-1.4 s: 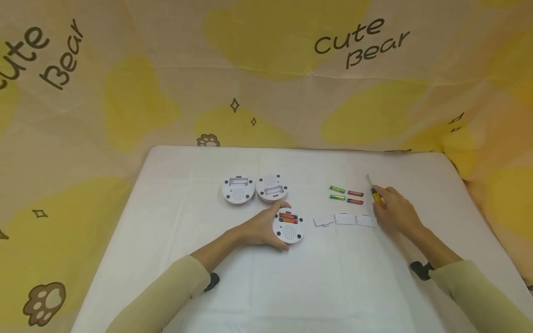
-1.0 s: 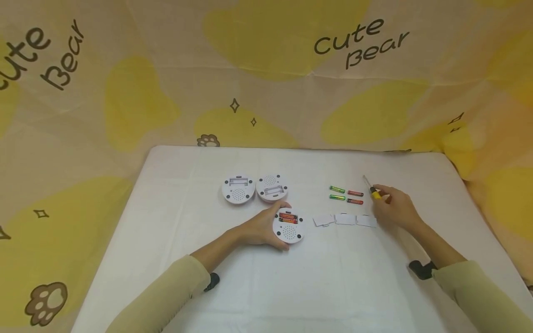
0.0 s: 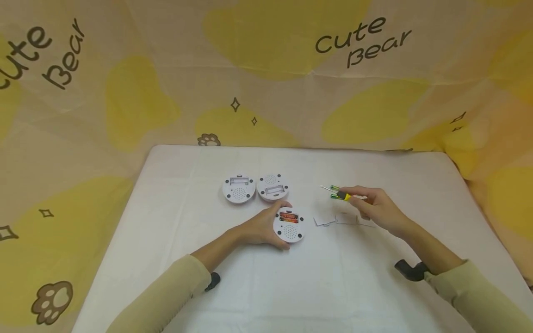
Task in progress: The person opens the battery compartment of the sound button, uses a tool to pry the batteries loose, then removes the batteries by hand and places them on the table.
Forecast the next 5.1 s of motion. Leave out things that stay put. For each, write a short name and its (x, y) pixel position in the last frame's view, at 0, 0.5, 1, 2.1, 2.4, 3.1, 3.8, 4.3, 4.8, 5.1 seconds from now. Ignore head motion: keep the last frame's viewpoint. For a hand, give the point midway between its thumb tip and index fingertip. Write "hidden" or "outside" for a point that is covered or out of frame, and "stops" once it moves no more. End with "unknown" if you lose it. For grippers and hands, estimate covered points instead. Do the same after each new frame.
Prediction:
yellow and black screwdriver: (344, 196) (331, 211) (325, 216) (322, 215) (322, 216) (322, 216) (323, 215) (324, 216) (331, 215) (333, 216)
right hand: (341, 197) (328, 213) (322, 218) (319, 217) (320, 217) (320, 216) (322, 216) (322, 216) (330, 216) (332, 217)

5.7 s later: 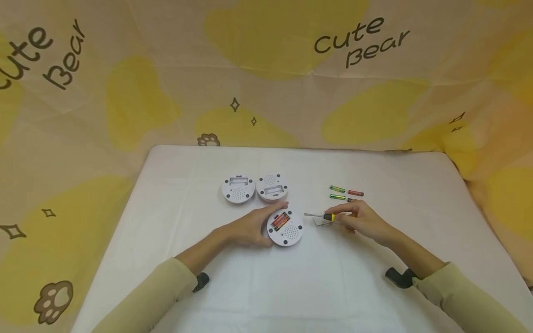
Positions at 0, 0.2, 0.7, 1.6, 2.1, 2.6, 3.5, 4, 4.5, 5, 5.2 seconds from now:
yellow and black screwdriver: (329, 216) (328, 217) (327, 218) (323, 220) (321, 222) (320, 225) (320, 227) stops
red battery: (279, 220) (279, 220) (276, 223) (279, 232) (281, 234) (282, 234) stops
left hand: (277, 224) (279, 225) (277, 223) (282, 225) (282, 227) (285, 227) (291, 229) stops
right hand: (328, 217) (328, 217) (326, 218) (321, 220) (318, 221) (317, 225) (317, 228) stops

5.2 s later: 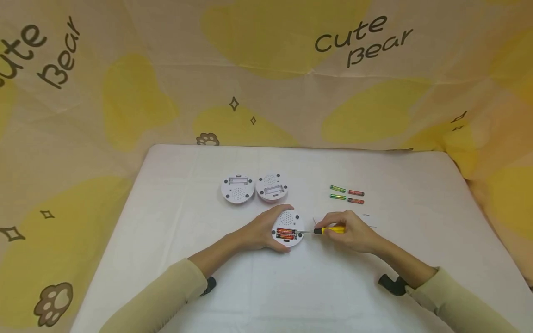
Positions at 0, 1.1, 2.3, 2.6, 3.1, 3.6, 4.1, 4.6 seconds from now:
yellow and black screwdriver: (321, 230) (322, 231) (331, 226) (348, 211) (384, 190) (397, 190) (396, 192) (394, 197)
right hand: (316, 232) (318, 231) (327, 226) (344, 212) (383, 190) (399, 189) (395, 192) (390, 197)

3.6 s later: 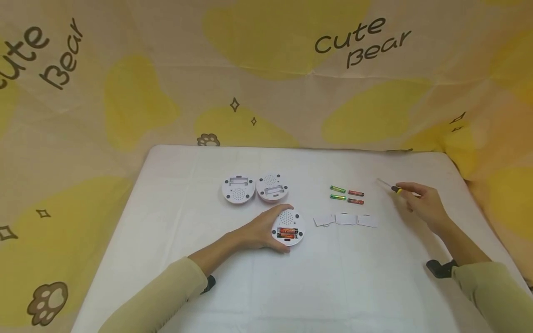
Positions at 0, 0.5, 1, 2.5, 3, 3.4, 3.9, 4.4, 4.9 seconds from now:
yellow and black screwdriver: (396, 190) (396, 192) (394, 197) (393, 201) stops
red battery: (288, 230) (289, 231) (288, 231) (289, 230) (289, 231) (289, 231) (288, 231) (299, 218) (319, 185)
right hand: (398, 189) (395, 192) (390, 197) (308, 218) (290, 230) (287, 232) (288, 233) (299, 217) (319, 185)

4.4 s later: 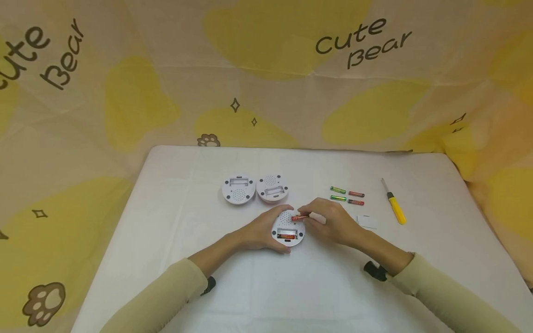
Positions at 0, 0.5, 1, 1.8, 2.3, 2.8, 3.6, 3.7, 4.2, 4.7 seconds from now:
red battery: (300, 218) (320, 186) stops
red battery: (287, 237) (287, 236) (287, 236) (287, 236) (288, 236) (286, 236) (288, 235) (288, 235) (289, 234) (290, 226)
right hand: (299, 218) (320, 186) (319, 185) (317, 187) (301, 206) (286, 230) (279, 238) (279, 238) (279, 237) (283, 228)

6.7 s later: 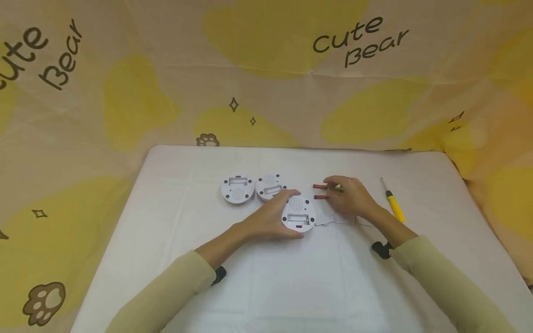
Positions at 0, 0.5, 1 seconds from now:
white round sound button: (299, 214) (306, 196) hidden
left hand: (299, 213) (305, 196) unknown
right hand: (322, 190) (336, 187) unknown

